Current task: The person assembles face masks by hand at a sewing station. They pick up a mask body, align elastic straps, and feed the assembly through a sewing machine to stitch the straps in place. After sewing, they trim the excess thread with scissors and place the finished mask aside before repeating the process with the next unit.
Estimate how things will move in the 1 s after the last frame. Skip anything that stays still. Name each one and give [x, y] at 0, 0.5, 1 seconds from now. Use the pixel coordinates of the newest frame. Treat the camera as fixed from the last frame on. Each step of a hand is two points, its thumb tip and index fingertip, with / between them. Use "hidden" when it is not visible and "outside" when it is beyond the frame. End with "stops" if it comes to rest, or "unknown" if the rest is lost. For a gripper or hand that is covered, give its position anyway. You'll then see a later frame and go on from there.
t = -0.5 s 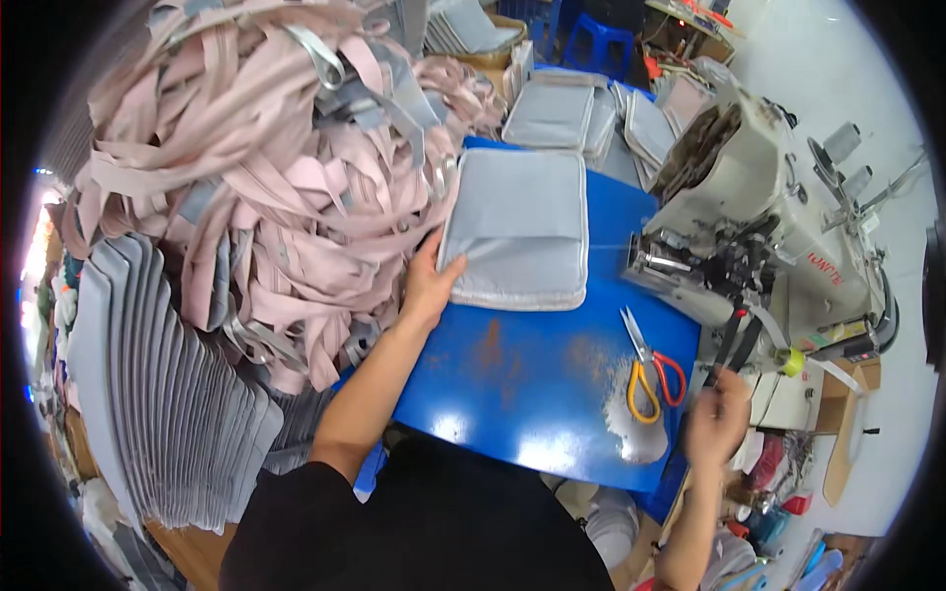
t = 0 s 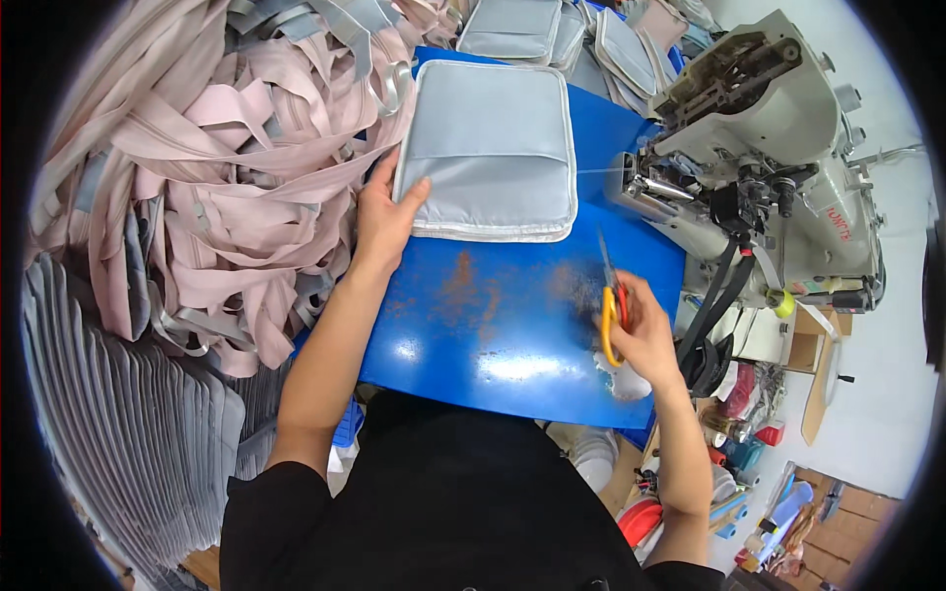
gray fabric pouch panel: [489, 151] [515, 118] [523, 30]
scissors with yellow and red handles: [610, 298] [605, 272] [599, 278]
left hand: [431, 181]/[411, 147] [463, 146]/[441, 110] outside
right hand: [599, 320]/[616, 276] [587, 284]/[611, 256] [604, 304]/[624, 272]

